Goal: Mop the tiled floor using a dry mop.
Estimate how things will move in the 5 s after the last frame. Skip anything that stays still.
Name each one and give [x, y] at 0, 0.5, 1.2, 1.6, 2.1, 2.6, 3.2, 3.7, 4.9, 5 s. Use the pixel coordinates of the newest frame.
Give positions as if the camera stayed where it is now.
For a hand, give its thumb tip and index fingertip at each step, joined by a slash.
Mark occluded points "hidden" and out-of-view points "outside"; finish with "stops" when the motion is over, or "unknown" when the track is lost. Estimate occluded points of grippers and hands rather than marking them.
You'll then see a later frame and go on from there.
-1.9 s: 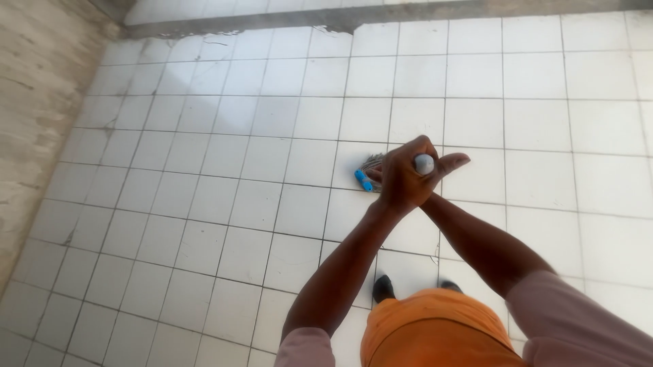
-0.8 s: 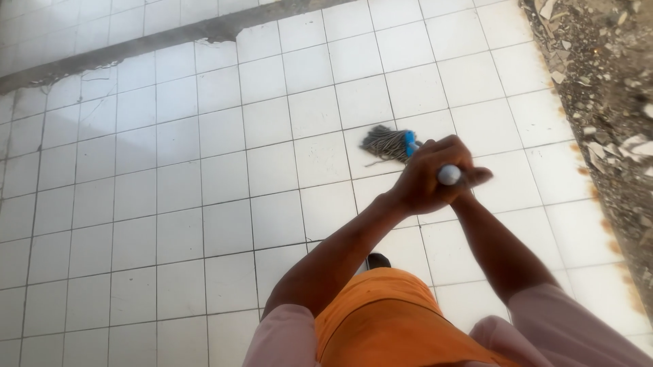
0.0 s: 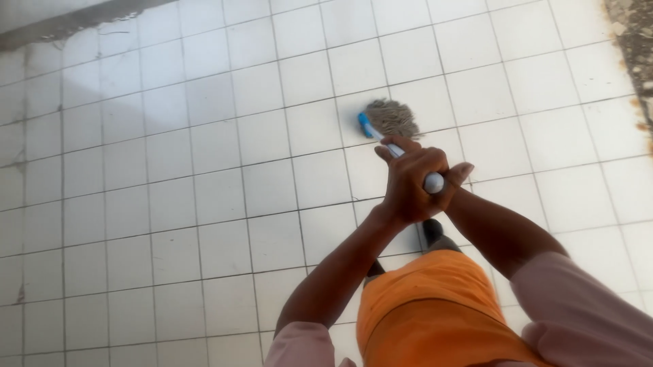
grey string mop with blue collar and pale handle: [386, 142] [361, 197] [629, 205] [557, 232] [412, 302] outside outside outside outside outside
left hand: [467, 168]/[438, 180] [496, 228]/[460, 229] outside [626, 333]/[598, 334] outside outside outside outside outside outside
right hand: [381, 150]/[382, 145] [371, 206]/[370, 199] [607, 213]/[608, 210] [514, 230]/[518, 226] [406, 297]/[400, 280] [482, 356]/[474, 341] [621, 356]/[617, 340] [504, 352]/[511, 342] outside outside

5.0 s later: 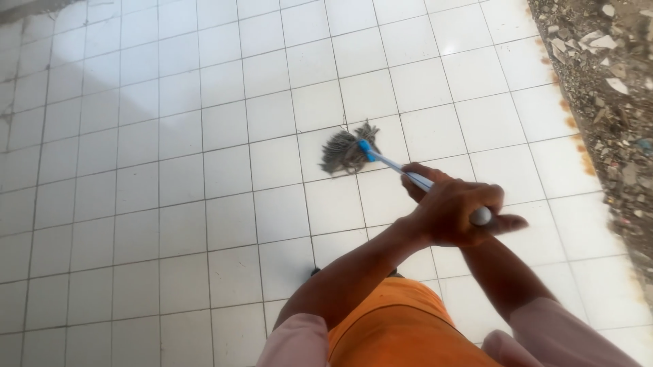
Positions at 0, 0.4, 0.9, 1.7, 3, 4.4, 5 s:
grey string mop with blue collar and pale handle: [394, 166] [401, 178] [289, 229] [329, 279] [335, 312] outside outside
left hand: [515, 230]/[479, 221] [450, 280]/[423, 264] [306, 301]/[289, 298] [463, 353]/[432, 335] outside outside outside
right hand: [402, 176]/[399, 171] [404, 197]/[409, 192] [299, 236]/[305, 224] [338, 281]/[342, 270] [342, 302]/[351, 294] outside outside

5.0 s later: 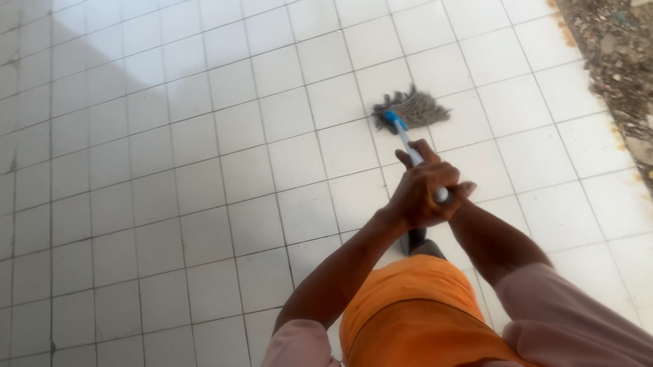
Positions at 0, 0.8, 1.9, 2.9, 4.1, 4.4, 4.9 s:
grey string mop with blue collar and pale handle: [405, 141] [364, 165] [396, 157] [484, 248] [369, 325] outside [531, 356]
left hand: [471, 184]/[445, 194] [479, 154]/[448, 169] [396, 165]/[379, 184] [644, 302]/[609, 309] outside outside outside
right hand: [412, 166]/[414, 162] [383, 179]/[388, 178] [380, 163]/[384, 170] [476, 253]/[477, 256] [326, 304]/[336, 295] [325, 328]/[329, 319] [525, 324]/[540, 333]

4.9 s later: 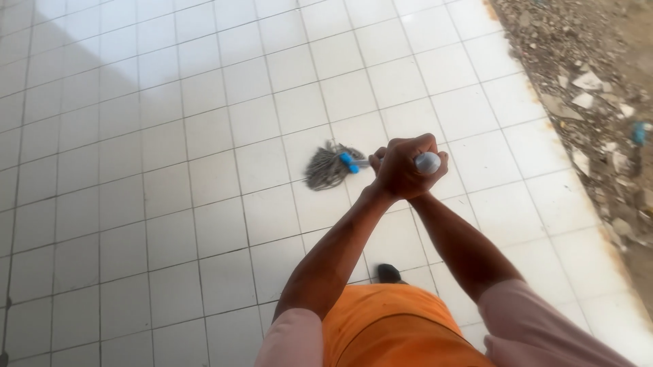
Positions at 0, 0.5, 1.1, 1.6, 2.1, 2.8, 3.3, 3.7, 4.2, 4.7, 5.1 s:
grey string mop with blue collar and pale handle: [363, 163] [443, 189] [264, 217] [306, 242] [435, 237] [325, 271] [257, 308] [362, 330] [467, 309] [387, 340] outside
left hand: [445, 157]/[425, 162] [481, 225]/[463, 224] [261, 266]/[244, 275] [390, 282]/[375, 282] [509, 311]/[489, 313] [336, 347]/[322, 350] outside outside outside outside outside
right hand: [373, 156]/[387, 166] [433, 195]/[434, 193] [271, 231]/[273, 220] [317, 248]/[319, 241] [434, 243]/[434, 239] [319, 278]/[323, 265] [259, 299]/[266, 293] [366, 313]/[369, 310] [454, 307]/[458, 298] [383, 335]/[386, 315] [277, 358]/[282, 346]

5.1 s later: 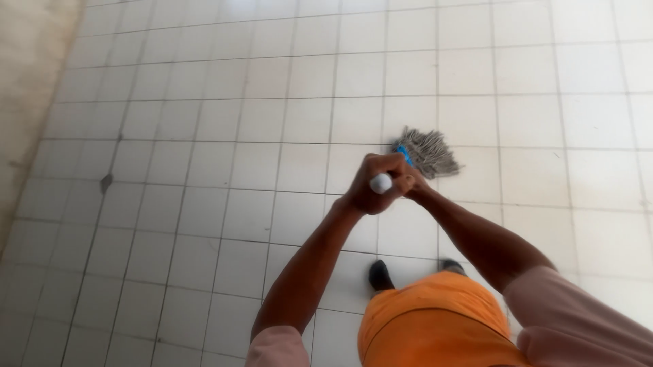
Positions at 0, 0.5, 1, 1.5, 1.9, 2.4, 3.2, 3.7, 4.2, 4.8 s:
grey string mop with blue collar and pale handle: [405, 159] [436, 194] [561, 229] [532, 238] [434, 255] [377, 247] [575, 299] [538, 339] [428, 348] [500, 365]
left hand: [409, 180]/[392, 182] [562, 250]/[533, 236] outside [584, 330]/[569, 323] [467, 342]/[450, 336] [438, 311]/[415, 305] outside outside outside outside
right hand: [381, 182]/[385, 178] [441, 203]/[448, 201] [553, 238]/[554, 236] [504, 243]/[512, 237] [418, 256]/[428, 248] [368, 233]/[380, 237] [530, 283]/[533, 280] [497, 343]/[501, 335] [405, 318]/[407, 323] [488, 343]/[487, 339]

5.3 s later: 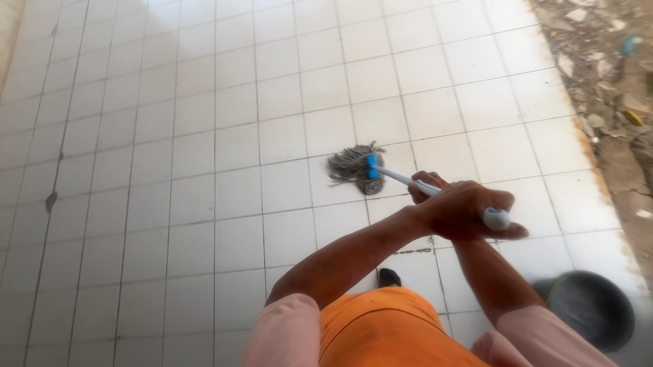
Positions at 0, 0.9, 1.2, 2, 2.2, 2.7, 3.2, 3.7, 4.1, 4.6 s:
grey string mop with blue collar and pale handle: [404, 179] [277, 226] [234, 264] [396, 281] [432, 273] [430, 286] [330, 317] outside [330, 361] [446, 340]
left hand: [519, 236]/[484, 222] [270, 288]/[252, 280] [224, 297]/[217, 291] outside/[498, 334] outside/[534, 343] outside outside outside outside outside
right hand: [409, 181]/[417, 189] [287, 237]/[301, 242] [267, 233]/[266, 244] [440, 270]/[420, 271] [503, 260]/[480, 260] [484, 321]/[466, 315] [327, 304]/[327, 298] [233, 337]/[246, 324] [333, 321]/[339, 303] [414, 305]/[416, 299]

